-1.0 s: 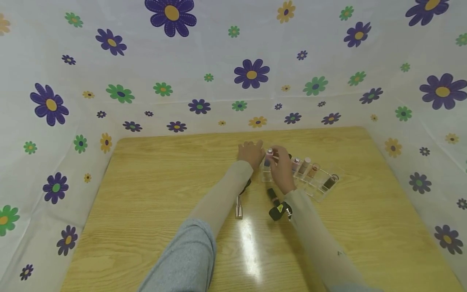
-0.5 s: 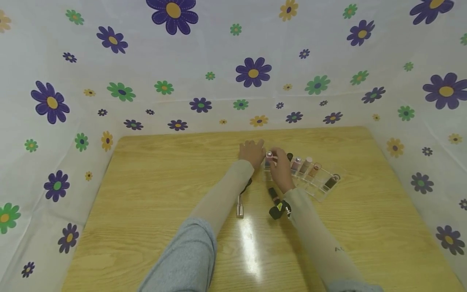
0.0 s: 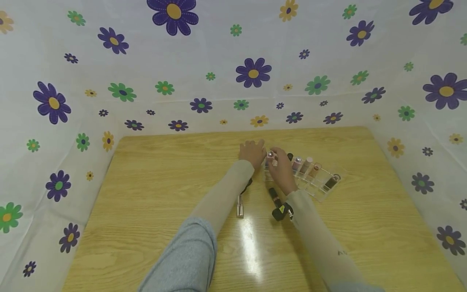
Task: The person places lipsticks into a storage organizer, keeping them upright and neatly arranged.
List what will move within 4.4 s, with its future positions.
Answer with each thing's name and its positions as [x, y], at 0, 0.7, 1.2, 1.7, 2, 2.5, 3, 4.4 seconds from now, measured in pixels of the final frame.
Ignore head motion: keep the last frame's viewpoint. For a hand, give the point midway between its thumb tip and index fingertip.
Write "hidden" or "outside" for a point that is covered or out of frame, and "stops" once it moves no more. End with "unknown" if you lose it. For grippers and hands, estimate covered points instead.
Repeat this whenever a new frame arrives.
metallic rose-gold lipstick: [239, 207] [239, 207] [243, 201] [245, 204] [259, 200] [279, 180] [291, 180] [279, 159]
right hand: [260, 154] [239, 192] [240, 195] [240, 201] [246, 197] [266, 177] [278, 177] [266, 157]

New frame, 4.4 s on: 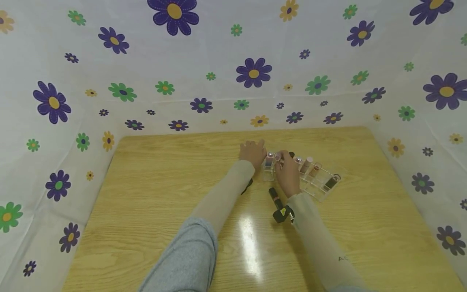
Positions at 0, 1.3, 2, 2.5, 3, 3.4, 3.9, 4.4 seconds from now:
black lipstick with gold band: [276, 199] [274, 195] [283, 188] [312, 180] [329, 169] [324, 173] [324, 175] [324, 177]
right hand: [266, 157] [265, 190] [271, 183] [300, 174] [318, 163] [313, 168] [313, 170] [313, 165]

